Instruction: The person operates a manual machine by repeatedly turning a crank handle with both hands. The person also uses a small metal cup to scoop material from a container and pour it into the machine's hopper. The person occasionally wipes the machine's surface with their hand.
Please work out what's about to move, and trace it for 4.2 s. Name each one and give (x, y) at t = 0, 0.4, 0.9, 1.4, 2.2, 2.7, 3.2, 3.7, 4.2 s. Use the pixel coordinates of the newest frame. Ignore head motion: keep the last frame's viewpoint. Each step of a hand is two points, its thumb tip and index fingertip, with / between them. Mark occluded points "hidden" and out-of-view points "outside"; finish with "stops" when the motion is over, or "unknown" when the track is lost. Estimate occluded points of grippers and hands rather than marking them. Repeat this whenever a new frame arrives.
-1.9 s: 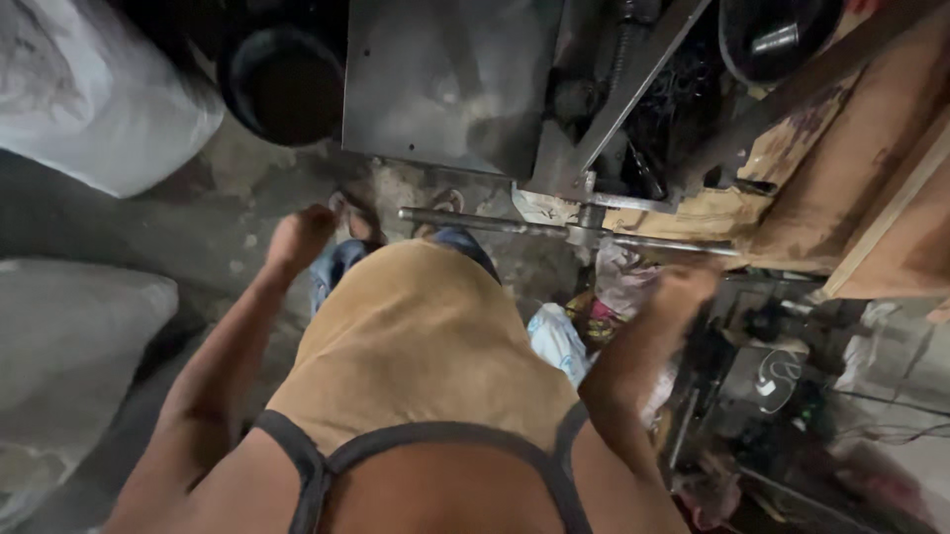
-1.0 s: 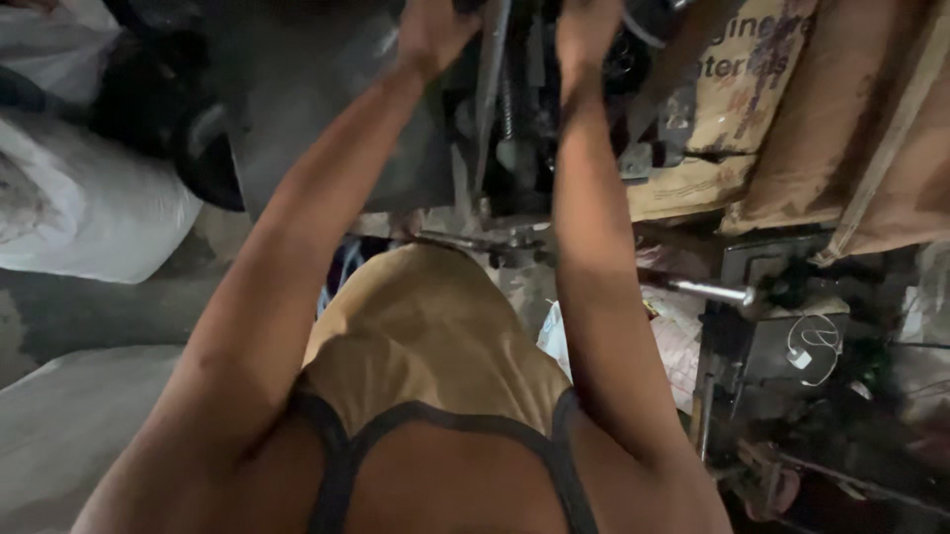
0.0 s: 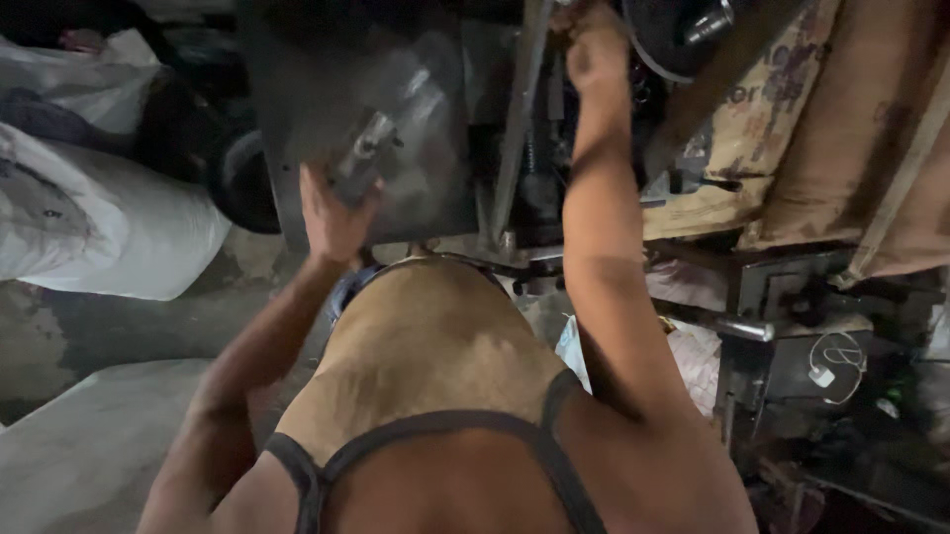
metal mold half with pins: (361, 154) (355, 157) (398, 146) (391, 92) (375, 167) (332, 180) (334, 160) stops
flat metal mold plate: (371, 141) (359, 159) (393, 139) (392, 75) (374, 102) (374, 102) (374, 102) (374, 102) (375, 91)
thin metal pick tool: hidden hidden hidden (517, 175) (519, 175) (455, 165) (395, 157) hidden hidden
left hand: (379, 187)/(330, 147) (358, 204)/(331, 124) (397, 170)/(390, 113) (394, 129)/(403, 58) (399, 195)/(410, 155) (324, 201)/(313, 146) (316, 213)/(254, 148) (308, 206)/(266, 151) (330, 208)/(292, 140)
right hand: outside/(590, 1) (710, 0)/outside (502, 187)/(508, 184) (503, 183)/(508, 179) (505, 186)/(511, 180) (370, 209)/(372, 197) (409, 158)/(413, 150) unknown

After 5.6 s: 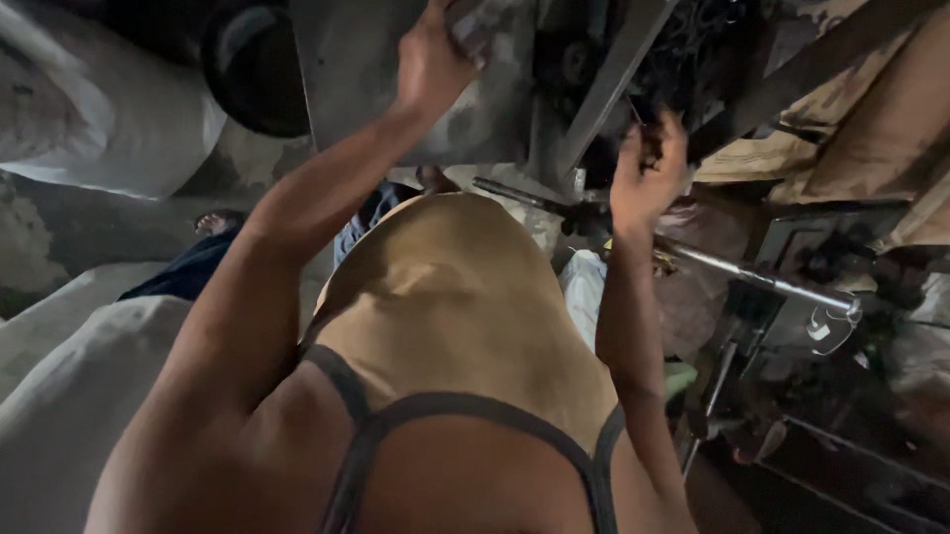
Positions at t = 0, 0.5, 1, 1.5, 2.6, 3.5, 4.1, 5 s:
steel crank handle bar: (591, 220) (591, 220) (591, 220) (591, 220) (550, 186) (572, 150) (579, 144) (545, 156)
thin metal pick tool: (637, 117) (633, 91) (633, 80) (632, 86) hidden hidden hidden hidden
right hand: (639, 129)/(666, 109) (634, 114)/(638, 103) (635, 102)/(637, 104) (639, 91)/(641, 90) (548, 209)/(523, 211) (820, 154)/(799, 147) (765, 157)/(758, 150) (816, 8)/(811, 10)

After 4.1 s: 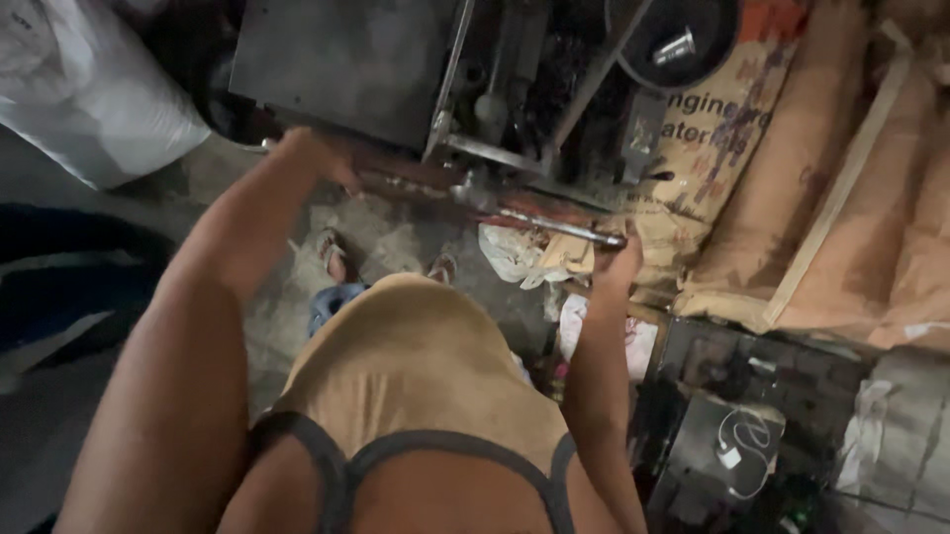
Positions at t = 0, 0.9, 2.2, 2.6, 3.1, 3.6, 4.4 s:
steel crank handle bar: (475, 197) (444, 202) (446, 209) (445, 211) (447, 208) (448, 206) (450, 218)
left hand: (353, 196)/(349, 172) (340, 197)/(340, 187) (347, 193)/(341, 177) (346, 194)/(322, 182) (352, 193)/(328, 180) (347, 192)/(343, 175) (343, 192)/(334, 186)
right hand: (633, 230)/(627, 224) (649, 105)/(648, 108) (659, 106)/(658, 105) (662, 108)/(662, 102) (661, 102)/(660, 98) (666, 104)/(667, 101) (688, 115)/(695, 103)

